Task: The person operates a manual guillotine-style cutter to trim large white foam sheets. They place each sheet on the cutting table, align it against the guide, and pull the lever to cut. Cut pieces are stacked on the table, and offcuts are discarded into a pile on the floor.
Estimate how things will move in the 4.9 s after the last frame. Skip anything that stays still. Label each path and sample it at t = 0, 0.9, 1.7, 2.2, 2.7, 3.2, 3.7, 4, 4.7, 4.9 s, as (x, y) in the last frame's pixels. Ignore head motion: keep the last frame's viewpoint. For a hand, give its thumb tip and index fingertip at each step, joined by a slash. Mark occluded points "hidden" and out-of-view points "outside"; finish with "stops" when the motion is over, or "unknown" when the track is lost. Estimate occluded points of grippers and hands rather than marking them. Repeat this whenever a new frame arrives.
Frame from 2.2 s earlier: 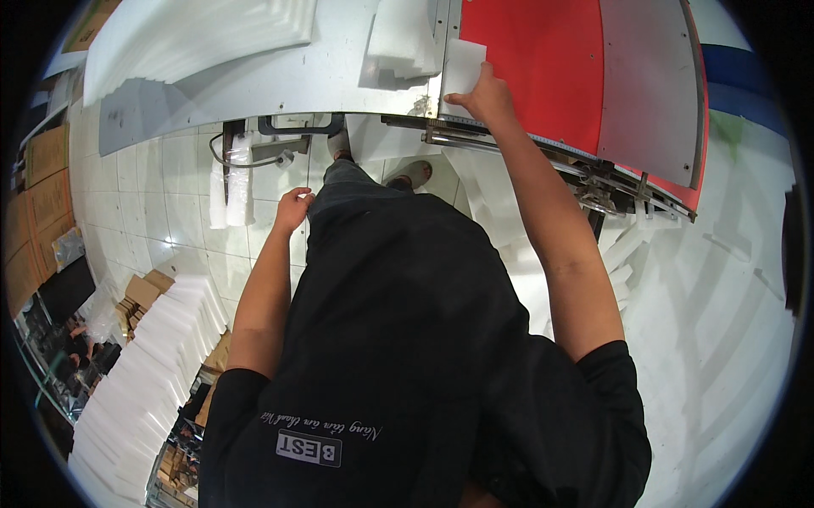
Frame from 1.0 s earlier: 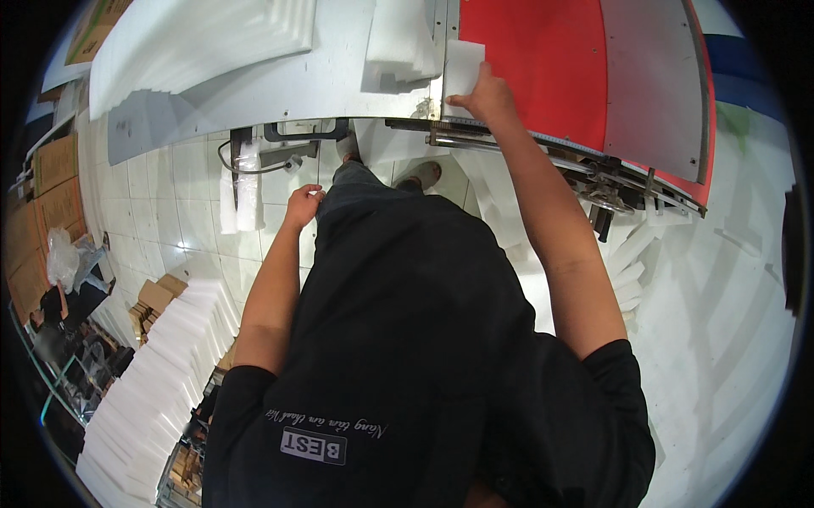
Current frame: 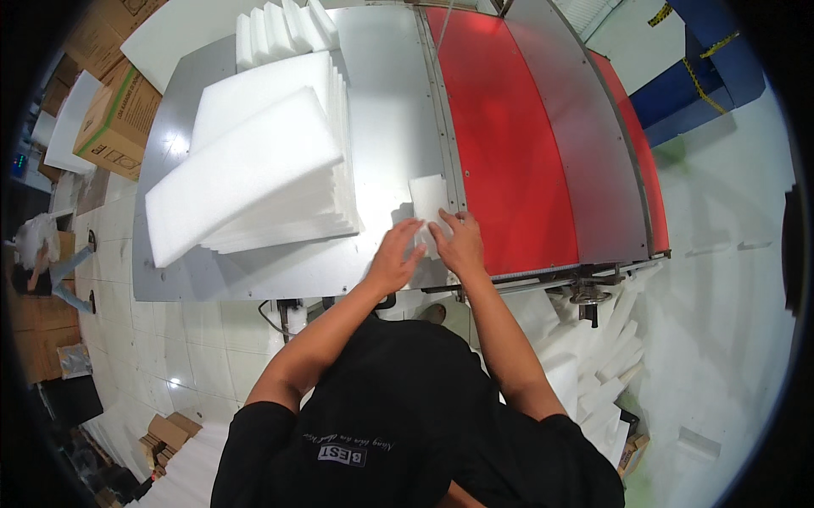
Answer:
stack of small white foam offcuts: (429, 213) (412, 234) (413, 245) (395, 231) (441, 223) (599, 294) (619, 336) (618, 323) (635, 270) (633, 261)
left hand: (423, 248)/(421, 223) (386, 263)/(371, 238) (392, 266)/(373, 225) (380, 262)/(369, 233) (394, 246)/(398, 229) (563, 350)/(593, 317) (612, 355)/(621, 329) (613, 345)/(620, 320) (633, 274)/(622, 271) (625, 272)/(610, 266)
right hand: (433, 227)/(446, 209) (427, 240)/(458, 228) (412, 268)/(446, 240) (409, 261)/(446, 237) (468, 266)/(493, 247) (609, 344)/(617, 338) (619, 354)/(614, 369) (621, 338)/(612, 354) (631, 274)/(642, 289) (632, 272)/(639, 279)

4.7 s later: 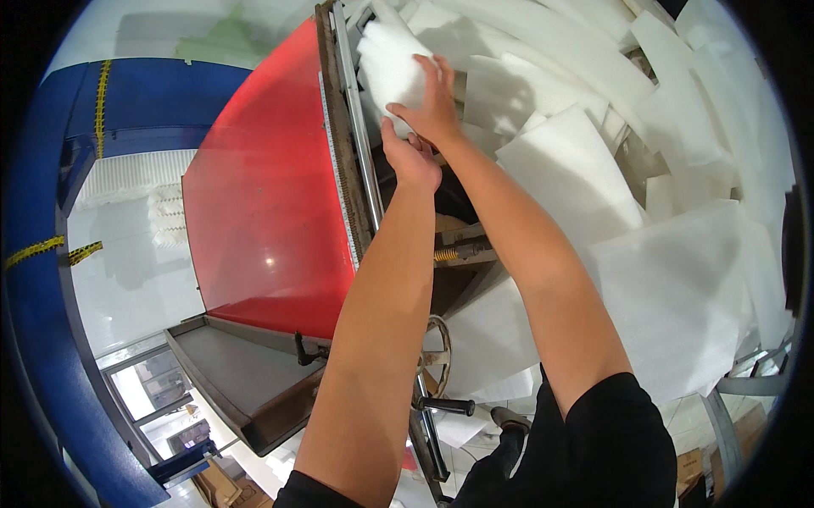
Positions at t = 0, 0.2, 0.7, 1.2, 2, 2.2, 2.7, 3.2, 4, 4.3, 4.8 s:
stack of large white foam sheets: outside outside outside outside outside (364, 507) (359, 502) (352, 422) (322, 408) (315, 406) (320, 418)
left hand: (387, 116)/(402, 118) (394, 129)/(405, 143) (492, 247)/(450, 187) (425, 489)/(420, 468) outside outside outside (401, 487)/(407, 468) (340, 448)/(345, 424) (326, 437)/(337, 417) (329, 450)/(331, 437)
right hand: (395, 105)/(418, 57) (396, 91)/(405, 59) (422, 107)/(424, 94) (572, 354)/(572, 351) (400, 502)/(391, 486) (396, 505)/(380, 482) (383, 497)/(377, 472) (381, 411)/(380, 388) outside/(385, 474) outside/(363, 479) (359, 499)/(357, 473)

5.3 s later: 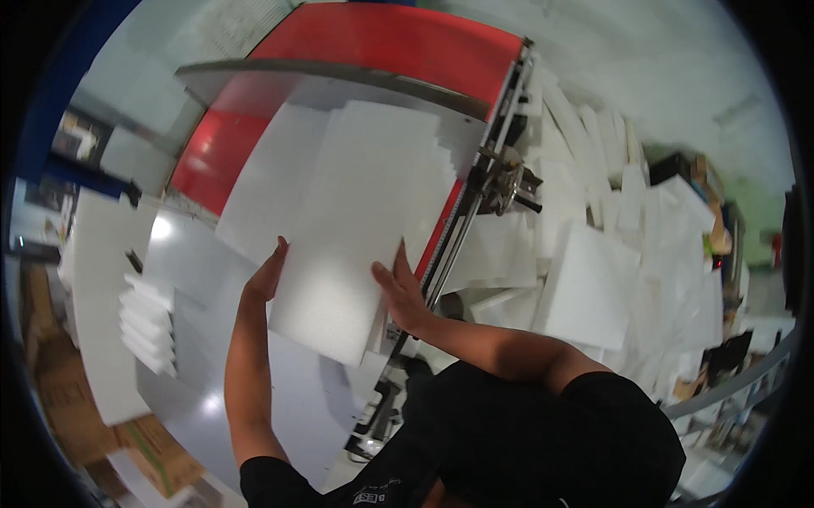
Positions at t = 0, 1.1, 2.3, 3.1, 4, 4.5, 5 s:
stack of large white foam sheets: (343, 216) (346, 207) (290, 302) (304, 378) stops
long metal guide fence: (337, 83) (337, 83) (337, 83) (337, 83) (337, 83) (425, 128) (384, 173)
metal handwheel with black crank: (511, 190) (511, 190) (511, 190) (511, 190) (511, 190) (507, 191) (490, 242)
left hand: (273, 236)/(297, 243) (269, 182)/(252, 167) (248, 380)/(261, 376) (263, 462)/(248, 466) (340, 502)/(334, 504) (423, 473)/(422, 472) (415, 432)/(413, 428)
right hand: (372, 265)/(394, 239) (422, 235)/(438, 229) (374, 278)/(371, 271) (440, 265)/(437, 260) (407, 108)/(408, 99) (526, 236)/(529, 238) (504, 268)/(506, 268)

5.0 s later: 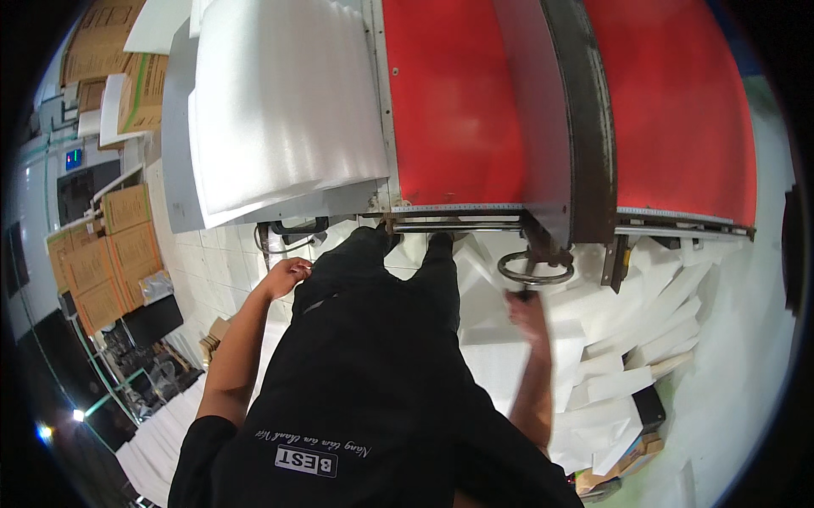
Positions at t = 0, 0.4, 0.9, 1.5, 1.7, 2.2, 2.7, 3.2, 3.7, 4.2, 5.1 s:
stack of large white foam sheets: (290, 108) (290, 108) (290, 108) (290, 108) (290, 108) (290, 108) (290, 108) (290, 108) (290, 108) (290, 108) (315, 82)
long metal guide fence: (566, 108) (487, 120) (490, 120) (469, 133) (468, 136) (461, 137) (392, 21) stops
metal handwheel with black crank: (535, 267) (475, 266) (468, 265) (458, 265) (457, 261) (456, 259) (439, 265) stops
left hand: (306, 273)/(310, 267) (318, 278)/(319, 272) (303, 280)/(306, 273) (315, 278)/(320, 271) (316, 276)/(322, 269) (316, 275)/(321, 267) (315, 277)/(320, 270) (319, 271)/(324, 265) (319, 275)/(322, 270) (207, 213)/(203, 209) (219, 115)/(247, 104)
right hand: (514, 286)/(514, 287) (468, 291)/(473, 305) (430, 266)/(439, 277) (440, 263)/(450, 260) (439, 256)/(446, 263) (438, 254)/(451, 253) (507, 266)/(515, 271) (485, 132)/(473, 115) (471, 155)/(478, 154) (474, 163)/(479, 150) (446, 338)/(466, 341)

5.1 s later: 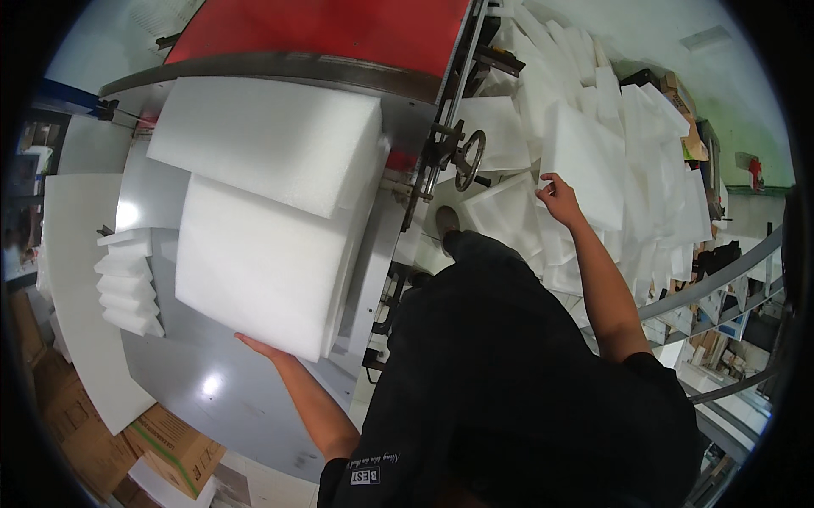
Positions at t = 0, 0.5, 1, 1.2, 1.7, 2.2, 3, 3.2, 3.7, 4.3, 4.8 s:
stack of large white foam sheets: (270, 210) (267, 210) (268, 208) (266, 211) (270, 207) (267, 205) (267, 207) (256, 225) (266, 221) (262, 195) (275, 207)
long metal guide fence: (280, 70) (280, 70) (280, 70) (280, 70) (280, 70) (280, 70) (280, 70) (280, 70) (280, 70) (280, 70) (293, 97)
left hand: (237, 334)/(244, 307) (222, 327)/(229, 300) (221, 323)/(229, 296) (224, 318)/(229, 292) (210, 293)/(193, 288) (222, 193)/(236, 161) (231, 249)/(206, 262) (241, 323)/(240, 335) (253, 336)/(258, 323) (243, 276)/(210, 293) (230, 189)/(218, 184)
right hand: (537, 192)/(543, 179) (529, 233)/(532, 220) (533, 246)/(535, 236) (531, 244)/(533, 234) (536, 252)/(538, 243) (540, 244)/(541, 239) (539, 195)/(539, 187) (546, 214)/(546, 207) (540, 195)/(538, 187) (484, 192)/(478, 177) (461, 196)/(467, 194)

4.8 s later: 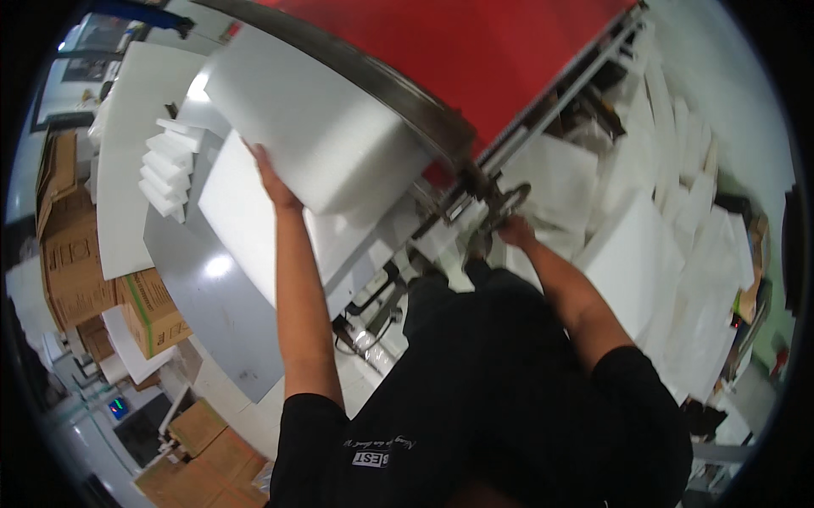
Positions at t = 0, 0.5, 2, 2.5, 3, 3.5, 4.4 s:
stack of large white foam sheets: (305, 165) (289, 174) (347, 164) (298, 178) (331, 149) (307, 162) (304, 153)
long metal guide fence: (356, 70) (363, 70) hidden (240, 29) (240, 29) (375, 58) (380, 77)
metal handwheel with black crank: (505, 207) (506, 208) (549, 214) (569, 194) (578, 199) (518, 212) (511, 214)
left hand: (264, 139)/(262, 125) (235, 258)/(239, 242) (228, 217)/(239, 204) (235, 203)/(241, 193) (245, 206)/(248, 196) (250, 202)/(223, 195) (262, 151)/(263, 127)
right hand: (498, 227)/(506, 227) (499, 230)/(507, 231) (558, 227)/(564, 212) (573, 216)/(579, 216) (567, 222)/(580, 222) (512, 235)/(520, 224) (505, 230)/(507, 218)

